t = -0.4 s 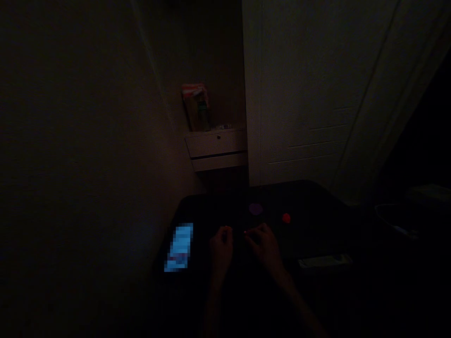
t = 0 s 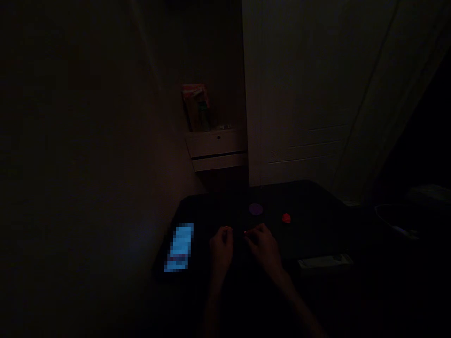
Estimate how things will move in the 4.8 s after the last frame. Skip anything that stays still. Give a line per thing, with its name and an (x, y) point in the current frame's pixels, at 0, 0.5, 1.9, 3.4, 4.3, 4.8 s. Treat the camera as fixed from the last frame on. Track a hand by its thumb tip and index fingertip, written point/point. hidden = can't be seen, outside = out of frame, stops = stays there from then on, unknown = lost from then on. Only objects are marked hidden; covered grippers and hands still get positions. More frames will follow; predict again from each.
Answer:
left hand: (230, 228)/(233, 231) (230, 228)/(233, 231) (234, 231)/(236, 233) (245, 236)/(247, 236) (228, 230)/(232, 228) (239, 231)/(245, 232)

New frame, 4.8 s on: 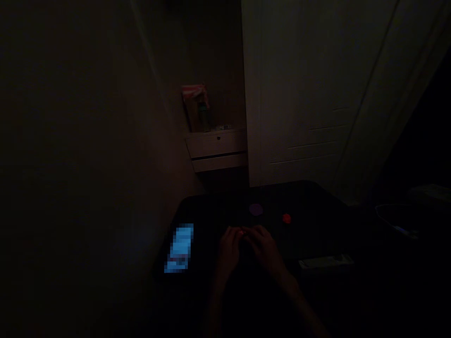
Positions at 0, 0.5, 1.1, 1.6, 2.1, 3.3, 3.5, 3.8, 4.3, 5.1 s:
left hand: (239, 232)/(245, 233) (241, 235)/(247, 240) (243, 236)/(245, 241) (242, 235)/(245, 241) (243, 237)/(244, 243) (232, 227)/(233, 221) (237, 228)/(240, 224) (248, 235)/(250, 230) (246, 235)/(247, 234) (240, 230)/(242, 237)
right hand: (248, 238)/(241, 230) (247, 239)/(241, 236) (247, 241)/(244, 241) (247, 242)/(241, 237) (247, 241)/(244, 242) (253, 230)/(251, 230) (252, 231)/(249, 229) (252, 232)/(247, 230) (252, 237)/(244, 233) (252, 233)/(248, 230)

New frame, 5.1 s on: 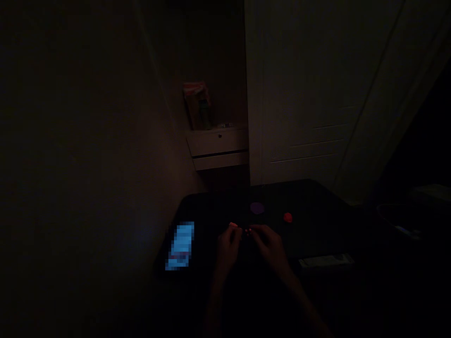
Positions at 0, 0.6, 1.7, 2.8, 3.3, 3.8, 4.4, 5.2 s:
left hand: (240, 228)/(242, 235) (240, 230)/(244, 232) (239, 230)/(243, 231) (240, 231)/(244, 226) (243, 231)/(246, 235) (244, 232)/(246, 238) (243, 231)/(244, 234) (242, 233)/(240, 231)
right hand: (253, 231)/(248, 228) (252, 232)/(248, 229) (253, 231)/(248, 229) (246, 238)/(242, 233) (249, 235)/(244, 234) (249, 236)/(244, 235) (253, 231)/(248, 231) (253, 231)/(248, 231)

